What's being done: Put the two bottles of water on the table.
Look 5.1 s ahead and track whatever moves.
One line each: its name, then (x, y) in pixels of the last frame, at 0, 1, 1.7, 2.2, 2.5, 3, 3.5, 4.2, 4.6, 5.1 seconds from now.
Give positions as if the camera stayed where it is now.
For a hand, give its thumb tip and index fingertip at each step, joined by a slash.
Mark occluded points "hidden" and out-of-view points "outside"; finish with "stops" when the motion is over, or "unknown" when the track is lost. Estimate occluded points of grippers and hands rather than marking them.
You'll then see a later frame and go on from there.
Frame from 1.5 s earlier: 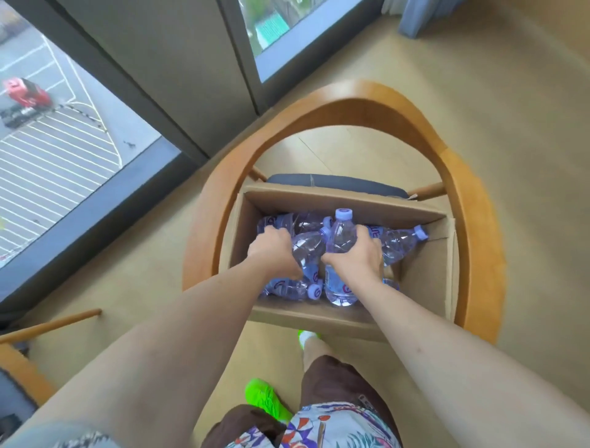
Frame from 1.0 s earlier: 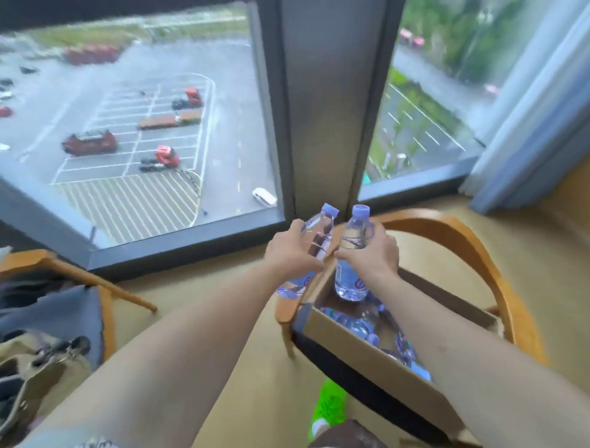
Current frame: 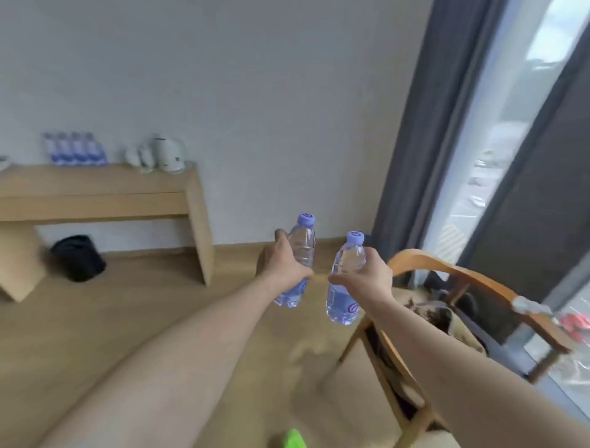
water bottle with blue cap: (298, 260) (50, 214) outside outside (8, 154) (38, 152) (45, 151) (40, 149) stops
water bottle with blue cap: (347, 278) (101, 207) (43, 185) (31, 156) (37, 155) (52, 151) stops
left hand: (313, 273)/(288, 245) (75, 215)/(36, 206) (19, 186)/outside (10, 156)/outside (22, 156)/(1, 150) (40, 157)/(37, 148) (48, 155)/(45, 150) (44, 147)/(42, 145) stops
right hand: (328, 277)/(351, 255) (84, 211)/(99, 194) (26, 186)/(45, 174) (16, 157)/(32, 148) (25, 156)/(40, 148) (43, 153)/(58, 147) (48, 154)/(62, 146) (48, 147)/(61, 145) stops

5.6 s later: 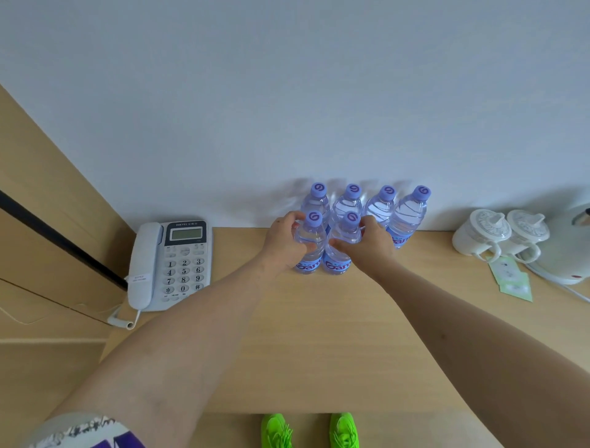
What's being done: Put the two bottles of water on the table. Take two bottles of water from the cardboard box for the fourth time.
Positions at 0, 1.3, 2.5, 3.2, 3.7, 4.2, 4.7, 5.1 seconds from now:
left hand: (315, 247)/(304, 220) outside unknown

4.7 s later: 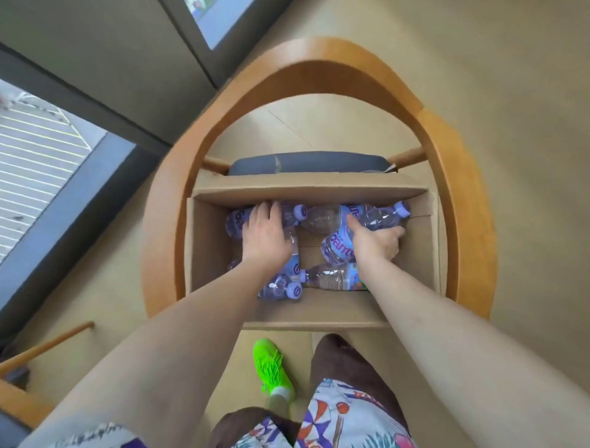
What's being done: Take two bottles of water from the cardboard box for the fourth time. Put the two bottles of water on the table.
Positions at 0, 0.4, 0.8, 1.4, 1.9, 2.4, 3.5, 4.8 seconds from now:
water bottle with blue cap: (265, 219) (268, 224) (263, 247) (33, 396) outside hidden hidden hidden
water bottle with blue cap: (362, 233) (364, 232) (354, 235) (197, 249) outside outside outside outside
left hand: (289, 237)/(275, 208) (273, 241)/(273, 216) (271, 252)/(265, 233) (91, 359)/(23, 356) outside outside unknown
right hand: (348, 214)/(383, 230) (350, 212)/(384, 228) (332, 226)/(371, 223) (144, 307)/(166, 257) outside outside outside outside

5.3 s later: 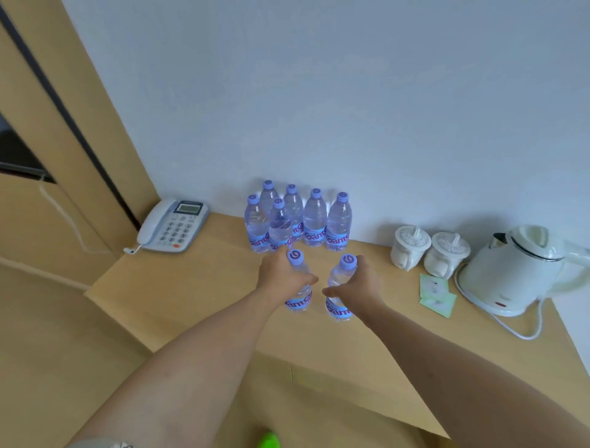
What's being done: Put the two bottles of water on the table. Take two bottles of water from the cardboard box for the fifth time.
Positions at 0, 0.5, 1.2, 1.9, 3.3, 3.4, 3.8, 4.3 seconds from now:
water bottle with blue cap: (297, 279) (297, 226) (300, 217) (297, 211) (370, 270) (370, 270) hidden hidden
water bottle with blue cap: (342, 287) (339, 256) (336, 242) (330, 235) (340, 245) (340, 245) hidden hidden
left hand: (320, 278)/(299, 261) (325, 240)/(304, 230) (313, 224)/(305, 215) (313, 223)/(304, 213) outside/(586, 299) outside unknown
right hand: (321, 290)/(345, 267) (321, 257)/(345, 242) (325, 244)/(338, 236) (317, 234)/(339, 222) outside outside unknown

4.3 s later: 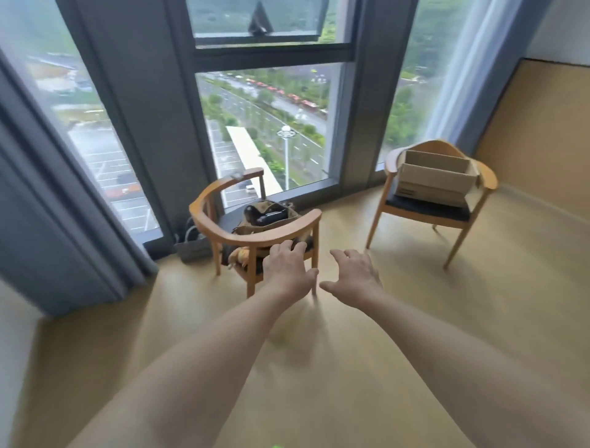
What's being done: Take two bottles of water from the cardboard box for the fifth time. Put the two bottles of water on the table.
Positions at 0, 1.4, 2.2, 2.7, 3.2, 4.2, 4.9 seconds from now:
water bottle with blue cap: hidden hidden (424, 156) (417, 177) (414, 186) (418, 148) (366, 116)
water bottle with blue cap: hidden hidden (442, 159) (445, 183) (442, 197) (432, 156) (376, 122)
left hand: (318, 267)/(304, 243) (423, 151)/(419, 147) (425, 150)/(421, 148) (429, 174)/(424, 176) (418, 180)/(421, 184) (422, 149)/(421, 147) (370, 115)/(361, 114)
right hand: (319, 279)/(331, 249) (426, 156)/(438, 150) (440, 154)/(448, 154) (438, 179)/(441, 181) (438, 192)/(434, 194) (430, 157)/(431, 154) (373, 125)/(371, 118)

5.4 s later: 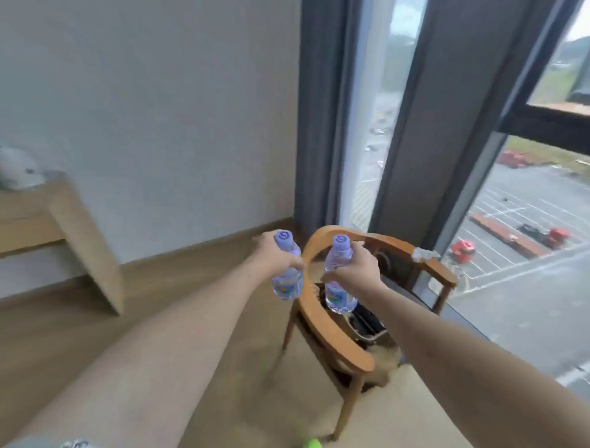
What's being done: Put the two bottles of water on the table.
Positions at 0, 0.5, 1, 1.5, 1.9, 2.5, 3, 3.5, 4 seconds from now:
water bottle with blue cap: (287, 265) (97, 263) outside outside outside outside outside outside outside
water bottle with blue cap: (340, 274) (150, 241) (18, 252) outside outside outside outside outside outside
left hand: (302, 268)/(292, 256) (115, 252)/(102, 248) outside outside outside outside outside outside outside
right hand: (322, 278)/(336, 260) (128, 247)/(139, 227) outside outside outside outside outside outside outside

